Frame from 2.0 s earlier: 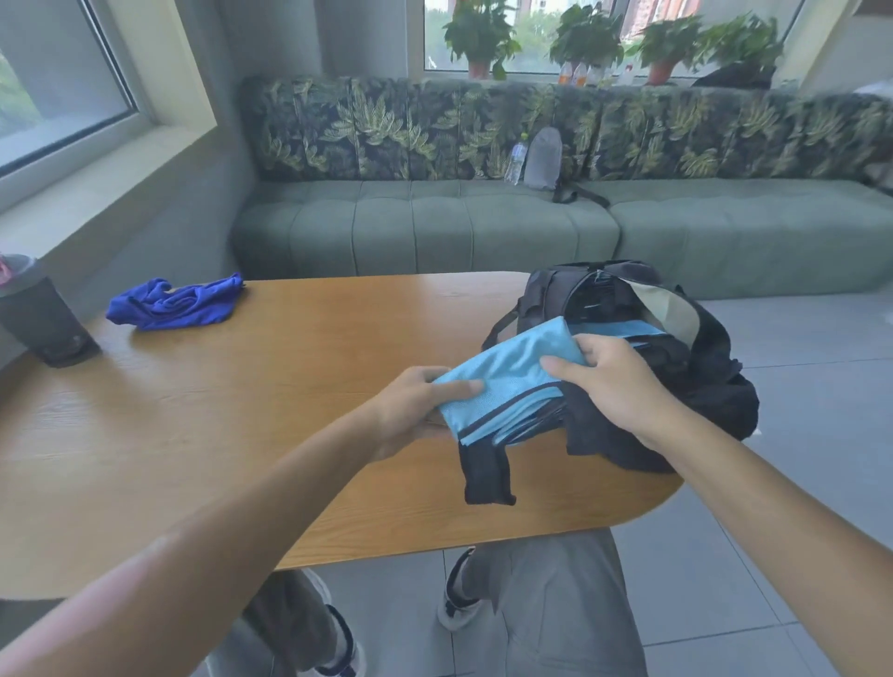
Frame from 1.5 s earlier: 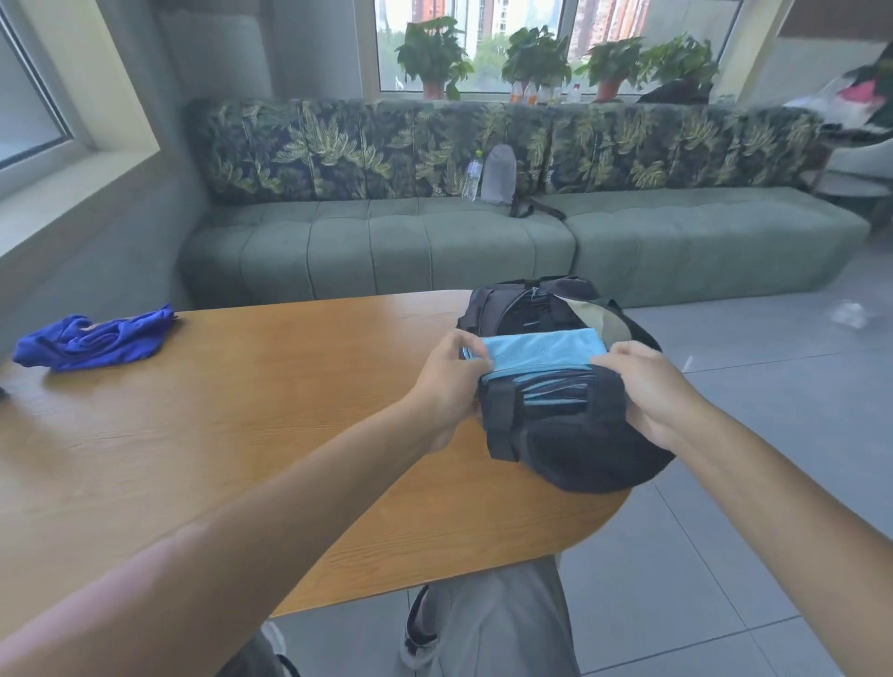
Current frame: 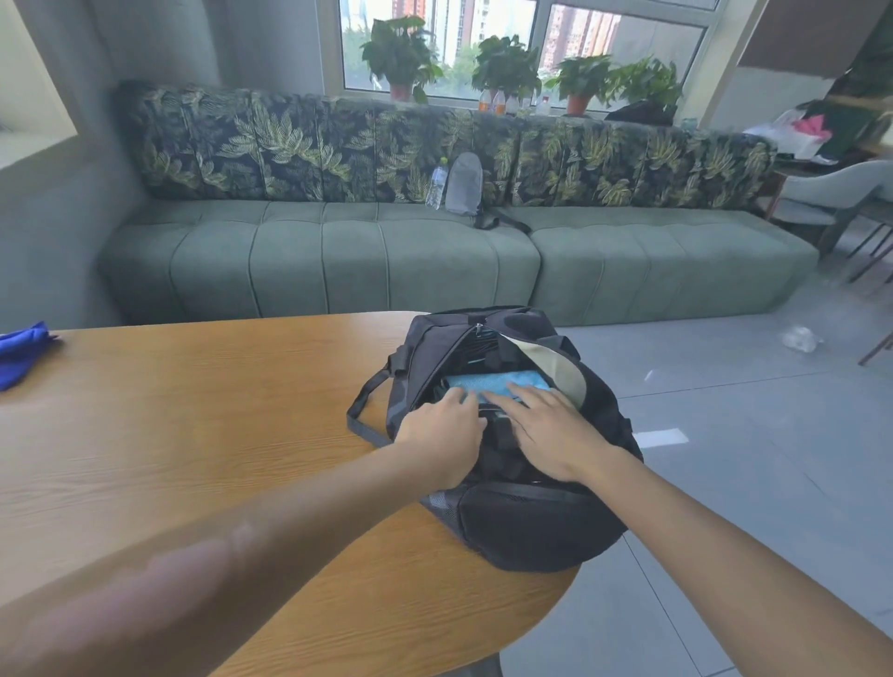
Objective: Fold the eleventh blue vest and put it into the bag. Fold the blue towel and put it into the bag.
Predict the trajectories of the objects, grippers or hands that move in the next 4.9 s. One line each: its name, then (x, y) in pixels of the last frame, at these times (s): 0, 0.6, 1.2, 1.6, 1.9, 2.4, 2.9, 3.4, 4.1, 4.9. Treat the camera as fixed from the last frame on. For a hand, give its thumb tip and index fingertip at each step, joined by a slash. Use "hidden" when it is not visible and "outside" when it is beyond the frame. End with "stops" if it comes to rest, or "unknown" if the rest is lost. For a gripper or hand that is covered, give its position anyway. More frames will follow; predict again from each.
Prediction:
light blue vest with black straps: (500, 391) (489, 398) (481, 403) stops
royal blue towel: (20, 353) (20, 353) (20, 353) (20, 353) (20, 353) (20, 353) (1, 354) (14, 396) (22, 536) (91, 610)
left hand: (480, 416)/(469, 394) (446, 442)/(439, 453) (163, 528)/(175, 506) outside outside outside outside outside outside outside
right hand: (509, 415)/(488, 390) (488, 414)/(471, 395) (290, 489)/(294, 444) (142, 548)/(155, 506) (87, 556)/(103, 507) outside/(5, 449) outside outside outside (76, 624)/(52, 649)

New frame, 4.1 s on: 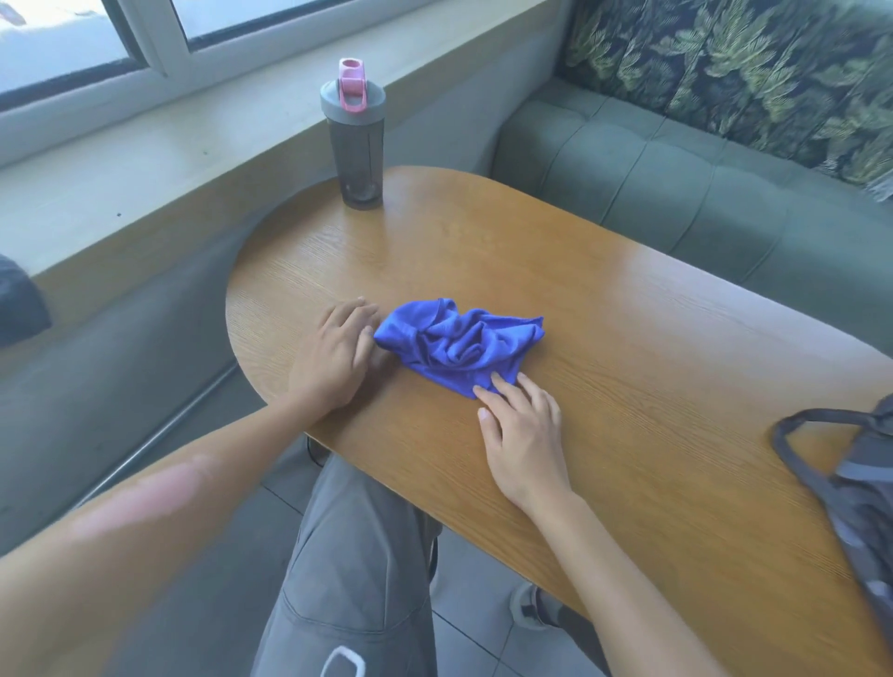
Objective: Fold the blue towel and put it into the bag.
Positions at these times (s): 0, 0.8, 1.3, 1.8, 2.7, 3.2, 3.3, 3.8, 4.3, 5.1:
royal blue towel: (458, 343) (478, 427) (493, 467) (487, 466) (577, 305) (580, 312) (589, 321) (549, 421) (693, 131) (777, 244)
left hand: (368, 324)/(373, 316) (475, 403)/(458, 389) (478, 445)/(497, 435) (470, 410)/(453, 421) (633, 196)/(678, 192) (504, 249)/(522, 248) (504, 257)/(512, 263) (508, 392)/(494, 394) outside (693, 153)/(691, 161)
right hand: (490, 408)/(479, 391) (547, 464)/(525, 468) (550, 396)/(533, 373) (547, 423)/(552, 422) (775, 153)/(798, 159) outside outside (677, 439)/(678, 447) outside outside

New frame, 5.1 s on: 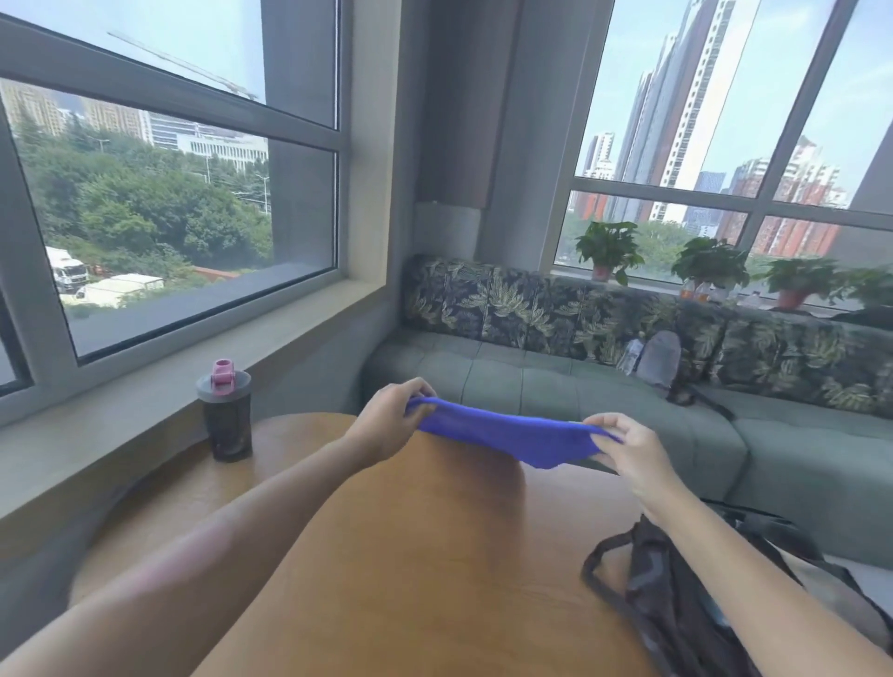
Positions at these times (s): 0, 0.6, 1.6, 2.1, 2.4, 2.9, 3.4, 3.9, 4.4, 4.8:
royal blue towel: (516, 436) (466, 529) (457, 676) (458, 614) (463, 587) (463, 599) (463, 589) (456, 598) (440, 625) (449, 638)
left hand: (428, 405)/(429, 409) (374, 570)/(375, 574) (327, 631)/(329, 651) (358, 519)/(360, 533) (384, 479)/(386, 490) (400, 480)/(397, 489) (413, 521)/(414, 518) (427, 555)/(432, 527) (415, 572)/(421, 550) outside
right hand: (595, 440)/(585, 431) (565, 633)/(555, 636) outside (580, 565)/(585, 595) (562, 512)/(572, 543) (550, 524)/(553, 538) (524, 532)/(520, 518) (465, 538)/(459, 509) (482, 586)/(490, 544) (497, 645)/(533, 604)

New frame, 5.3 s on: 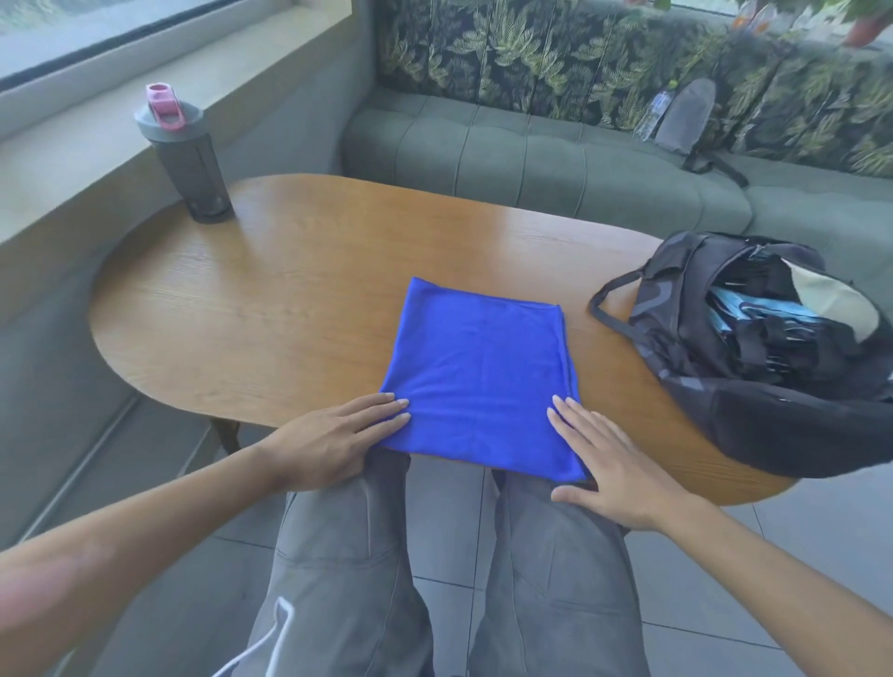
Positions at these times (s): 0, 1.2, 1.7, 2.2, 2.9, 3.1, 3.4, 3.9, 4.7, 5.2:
royal blue towel: (483, 380) (492, 357) (485, 367) (482, 369) (491, 394) (488, 392) (485, 390) (483, 388) (478, 355) (481, 354)
left hand: (361, 447)/(399, 412) (401, 298)/(395, 320) (410, 315)/(395, 322) (395, 340)/(423, 329) (430, 445)/(442, 439) (407, 450)/(438, 436) (412, 458)/(452, 425) (453, 435)/(456, 428) (440, 325)/(428, 343) (455, 350)/(452, 337)
right hand: (549, 490)/(552, 410) (582, 339)/(596, 373) (570, 343)/(584, 370) (551, 403)/(547, 402) (515, 349)/(511, 333) (510, 357)/(508, 337) (524, 443)/(518, 391) (532, 469)/(510, 419) (518, 332)/(528, 356) (515, 329)/(521, 347)

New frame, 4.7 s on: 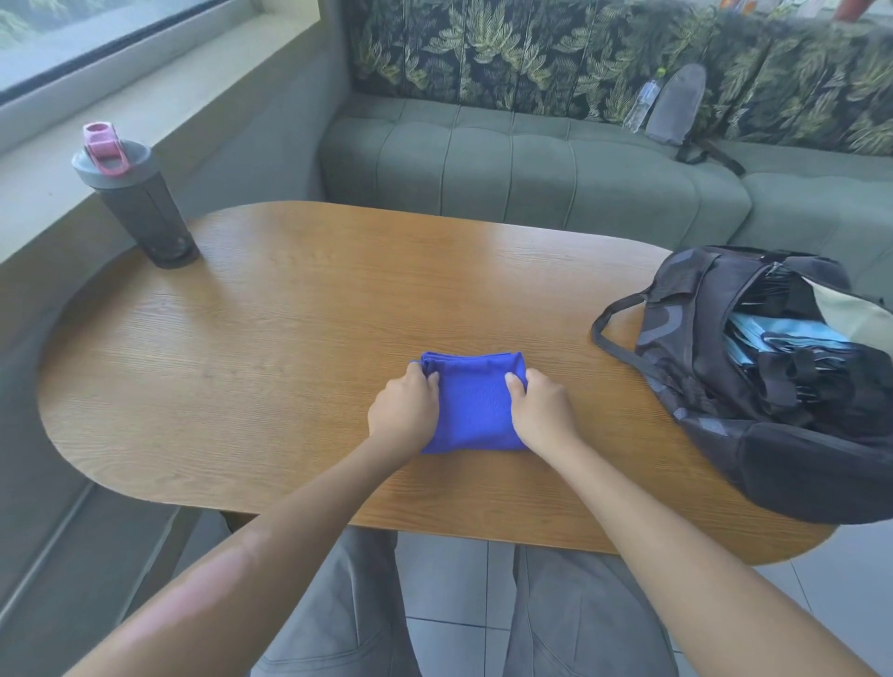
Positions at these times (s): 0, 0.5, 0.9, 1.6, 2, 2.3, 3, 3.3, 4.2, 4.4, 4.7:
royal blue towel: (473, 402) (477, 399) (473, 401) (468, 403) (481, 418) (482, 417) (476, 422) (485, 428) (564, 421) (617, 422) (738, 383)
left hand: (430, 372)/(418, 391) (448, 399)/(444, 386) (449, 412)/(455, 387) (442, 391)/(447, 377) (441, 422)/(438, 425) (450, 405)/(422, 398) (439, 419)/(451, 384) (441, 411)/(441, 406) (556, 434)/(550, 402) (610, 432)/(602, 395) (702, 372)/(671, 324)
right hand: (516, 373)/(529, 401) (512, 368)/(520, 385) (505, 374)/(530, 370) (492, 437)/(499, 411) (521, 409)/(525, 387) (509, 405)/(529, 406) (522, 416)/(518, 404) (545, 414)/(526, 413) (618, 393)/(595, 387) (657, 419)/(648, 397) (795, 393)/(822, 358)

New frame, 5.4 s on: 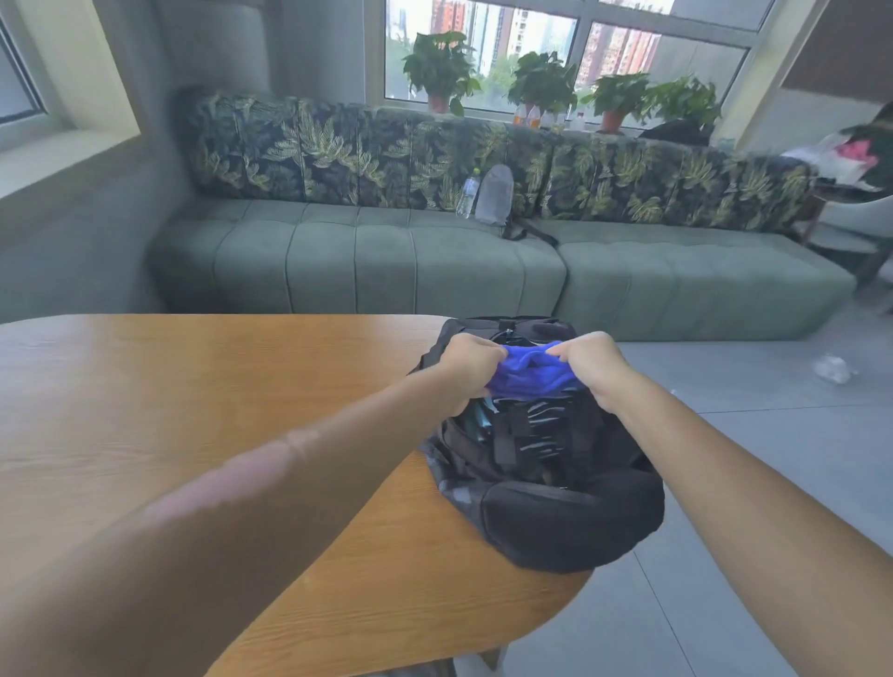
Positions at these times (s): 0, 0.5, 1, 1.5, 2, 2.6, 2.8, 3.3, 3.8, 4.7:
royal blue towel: (533, 371) (527, 390) (545, 381) (203, 448) stops
black duffel bag: (544, 444) (544, 444) (544, 444) (532, 438) (491, 454) (343, 470) (291, 474) (231, 481) (221, 490) (201, 496)
left hand: (501, 358)/(509, 359) (499, 400)/(517, 389) (514, 382)/(512, 375) (445, 356)/(444, 363) (392, 398)/(379, 411) (239, 488)/(196, 515) (174, 511)/(119, 545) (131, 490)/(41, 555) (175, 413)/(142, 432) outside
right hand: (556, 359)/(546, 358) (548, 395)/(529, 378) (544, 416)/(552, 372) (604, 476)/(648, 453) (571, 505)/(597, 451) (442, 466)/(444, 412) (390, 455)/(388, 402) (361, 429)/(367, 392) (318, 444)/(335, 445) (45, 330)/(61, 338)

